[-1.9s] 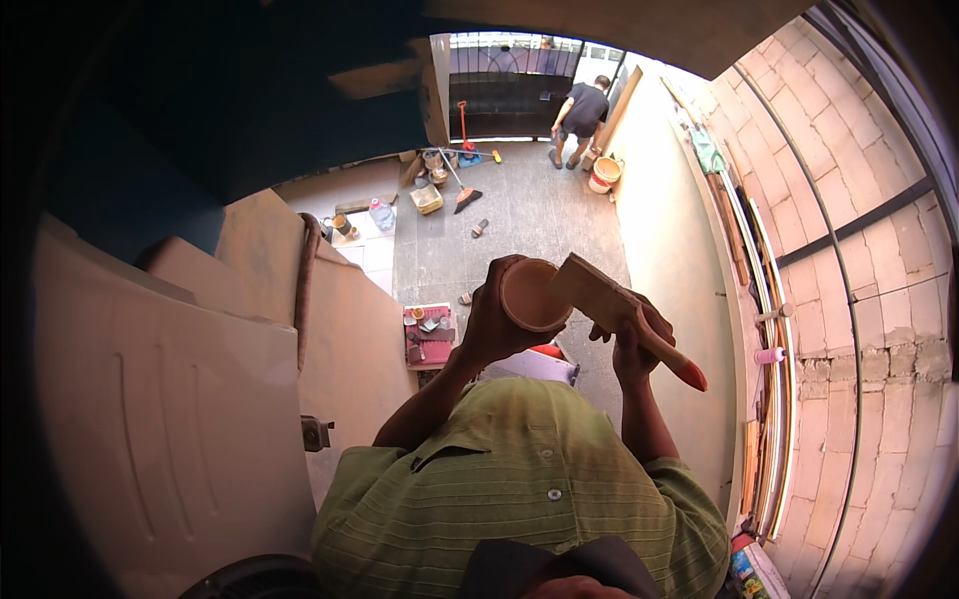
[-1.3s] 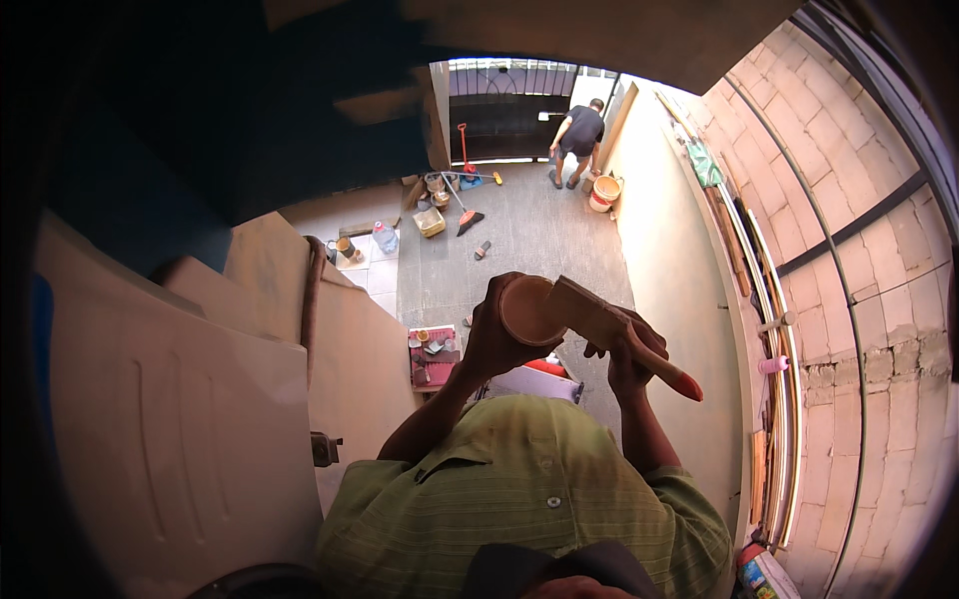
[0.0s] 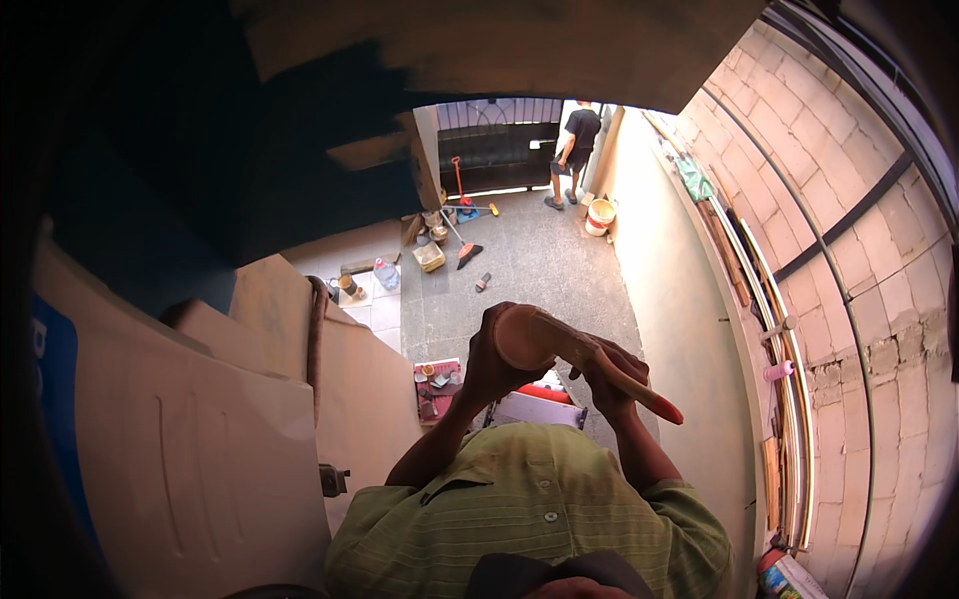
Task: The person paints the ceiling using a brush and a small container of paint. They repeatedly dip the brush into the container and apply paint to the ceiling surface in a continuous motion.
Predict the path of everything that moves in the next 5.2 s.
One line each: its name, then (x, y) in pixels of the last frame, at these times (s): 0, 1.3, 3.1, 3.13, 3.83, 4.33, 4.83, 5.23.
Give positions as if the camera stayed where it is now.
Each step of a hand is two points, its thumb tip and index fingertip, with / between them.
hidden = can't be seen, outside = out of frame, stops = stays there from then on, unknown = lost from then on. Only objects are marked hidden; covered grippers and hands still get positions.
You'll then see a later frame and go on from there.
small round paint container: (523, 338) (500, 291) (451, 317) (454, 314) (480, 302) (451, 327) (433, 334) (477, 319)
wide paintbrush with red-tipped handle: (590, 356) (574, 229) (364, 84) (355, 82) (751, 110) (399, 86) (516, 66) (735, 131)
left hand: (552, 365)/(519, 305) (531, 316)/(486, 262) (485, 331)/(438, 295) (485, 331)/(438, 293) (513, 324)/(464, 275) (484, 342)/(435, 304) (464, 348)/(421, 315) (509, 340)/(461, 295)
right hand: (585, 356)/(586, 336) (574, 224)/(562, 214) (345, 97)/(343, 83) (337, 87)/(332, 75) (745, 102)/(738, 97) (384, 95)/(384, 74) (498, 69)/(497, 58) (723, 120)/(721, 117)

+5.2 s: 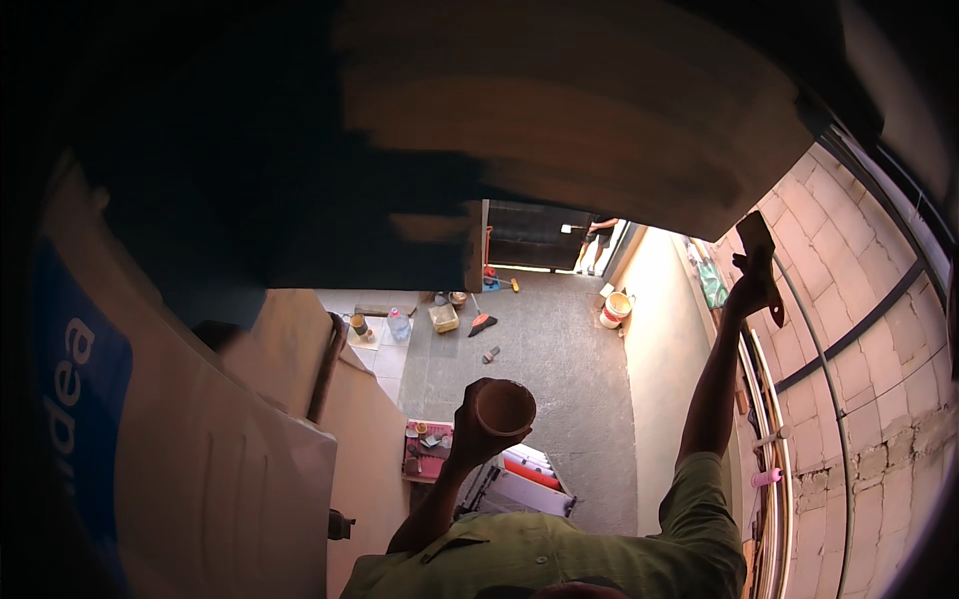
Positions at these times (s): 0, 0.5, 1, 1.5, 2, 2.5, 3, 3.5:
small round paint container: (503, 407) (472, 423) (473, 422) (491, 433) (452, 435) (503, 432) (452, 447) (439, 443)
wide paintbrush with red-tipped handle: (763, 262) (406, 190) (598, 207) (680, 243) (409, 193) (745, 278) (445, 207) (457, 197)
left hand: (529, 431)/(493, 383) (497, 439)/(463, 401) (495, 440)/(467, 401) (513, 453)/(482, 409) (477, 456)/(446, 416) (525, 457)/(497, 408) (478, 462)/(445, 427) (466, 460)/(435, 423)
right hand: (754, 252)/(753, 247) (385, 195)/(384, 164) (592, 210)/(591, 196) (668, 231)/(678, 223) (400, 190)/(409, 164) (733, 265)/(732, 258) (441, 218)/(457, 185) (452, 203)/(461, 180)

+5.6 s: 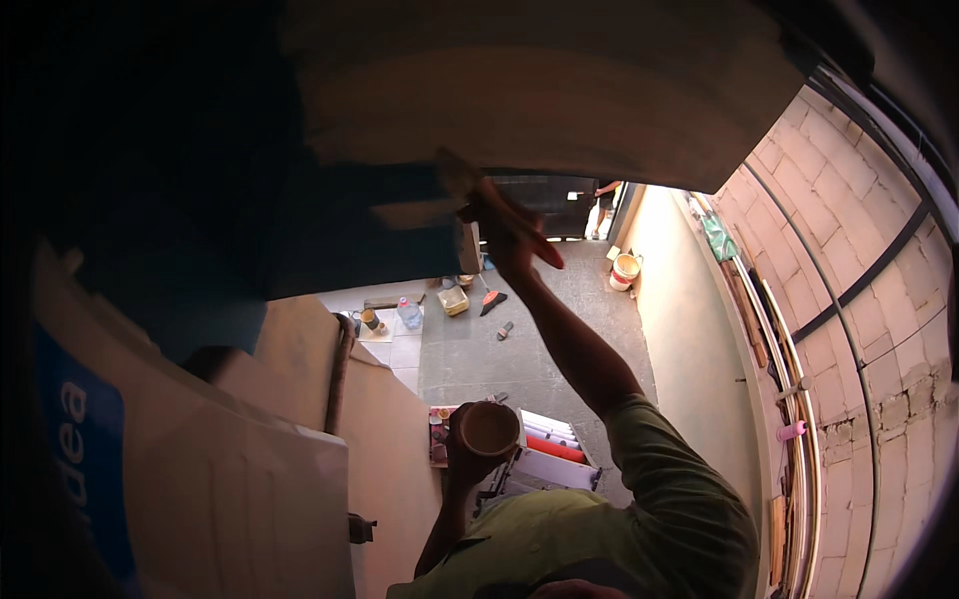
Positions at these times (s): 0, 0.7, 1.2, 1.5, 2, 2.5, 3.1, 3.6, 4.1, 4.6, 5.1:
small round paint container: (490, 430) (493, 424) (472, 441) (461, 429) (481, 431) (463, 432) (495, 425) (466, 430) (500, 414) (486, 421) (481, 417)
wide paintbrush with red-tipped handle: (493, 202) (726, 225) (452, 222) (591, 195) (679, 227) (504, 198) (704, 252) (474, 213) (757, 248) (410, 186) (644, 179)
left hand: (514, 444)/(478, 406) (519, 444)/(484, 399) (498, 457)/(466, 418) (491, 450)/(453, 409) (507, 447)/(478, 408) (492, 450)/(457, 412) (518, 442)/(488, 401) (497, 448)/(464, 408) (523, 437)/(496, 389) (509, 440)/(477, 397) (507, 438)/(474, 395)
right hand: (465, 203)/(468, 179) (709, 220)/(711, 205) (449, 213)/(462, 188) (585, 199)/(591, 182) (669, 222)/(670, 208) (489, 203)/(495, 182) (697, 245)/(697, 235) (458, 214)/(463, 192) (752, 238)/(753, 233) (398, 189)/(400, 157) (634, 177)/(635, 165)

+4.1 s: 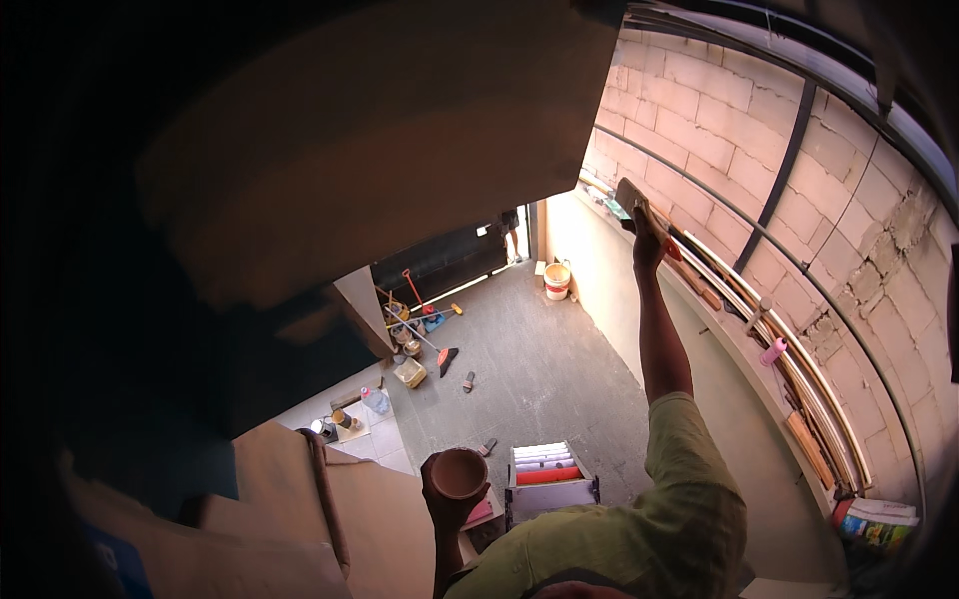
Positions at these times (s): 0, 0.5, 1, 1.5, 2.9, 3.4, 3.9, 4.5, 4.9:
small round paint container: (458, 475) (449, 485) (442, 484) (462, 470) hidden hidden (470, 473) (482, 475) (489, 477)
wide paintbrush with red-tipped handle: (644, 217) (289, 315) (496, 211) (572, 188) (347, 224) (515, 154) (537, 149) (261, 246) (636, 171)
left hand: (488, 487)/(445, 455) (477, 494)/(432, 468) (474, 493)/(429, 467) (494, 481)/(450, 452) unknown
right hand: (634, 210)/(635, 204) (281, 321)/(272, 293) (486, 215)/(483, 202) (563, 186)/(557, 175) (339, 221)/(343, 202) (507, 158)/(506, 143) (515, 147)/(514, 136) (259, 258)/(250, 233) (621, 166)/(621, 154)

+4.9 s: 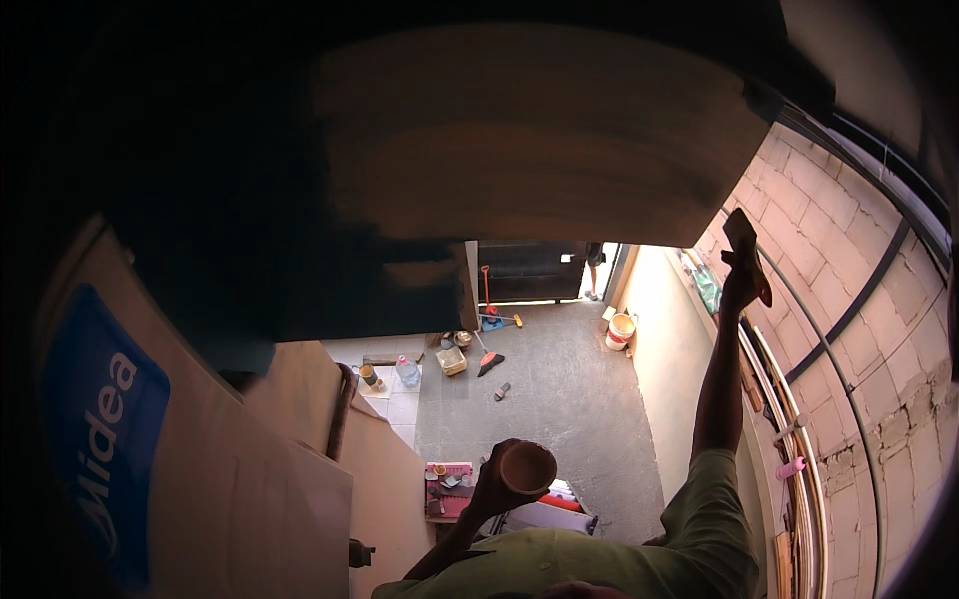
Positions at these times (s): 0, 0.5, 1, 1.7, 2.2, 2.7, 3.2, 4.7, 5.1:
small round paint container: (526, 469) (487, 470) (490, 463) (508, 459) (514, 455) (520, 451) (485, 448) hidden hidden
wide paintbrush with red-tipped handle: (748, 252) (384, 191) (551, 157) (555, 158) (463, 128) (773, 209) (381, 125) (387, 101) (778, 175)
left hand: (547, 490)/(521, 444) (506, 506)/(471, 468) (503, 507)/(469, 469) (529, 481)/(498, 441) unknown
right hand: (738, 242)/(740, 232) (380, 188)/(372, 165) (537, 155)/(539, 142) (538, 157)/(536, 146) (434, 141)/(437, 121) (774, 201)/(769, 191) (380, 128)/(377, 117) (373, 98)/(371, 99) (772, 174)/(772, 161)

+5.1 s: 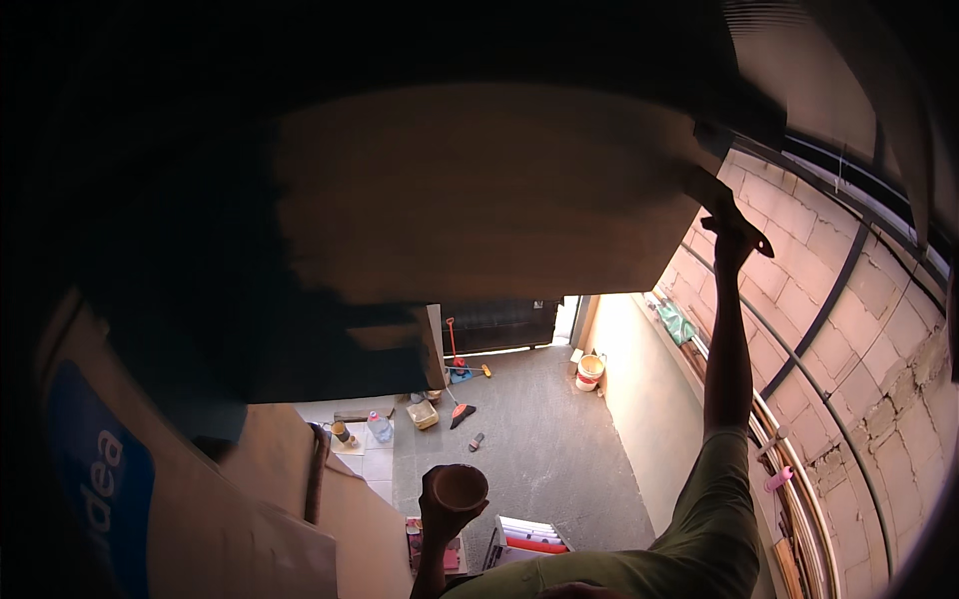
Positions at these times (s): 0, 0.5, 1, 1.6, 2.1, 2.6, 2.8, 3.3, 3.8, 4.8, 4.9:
small round paint container: hidden (443, 497) (423, 499) (463, 505) hidden hidden hidden hidden hidden (489, 533) (480, 534)
wide paintbrush with red-tipped handle: (725, 208) (439, 172) (411, 135) (737, 209) (591, 523) (602, 503) (577, 506) (490, 438) (362, 312) (546, 308) (452, 306)
right hand: (719, 208)/(719, 195) (419, 178)/(415, 160) (393, 137)/(402, 123) (714, 212)/(729, 190) (591, 513)/(590, 514) (600, 497)/(597, 498) (573, 501)/(571, 501) (482, 442)/(480, 431) (355, 322)/(351, 299) (542, 307)/(535, 298) (442, 313)/(441, 299)

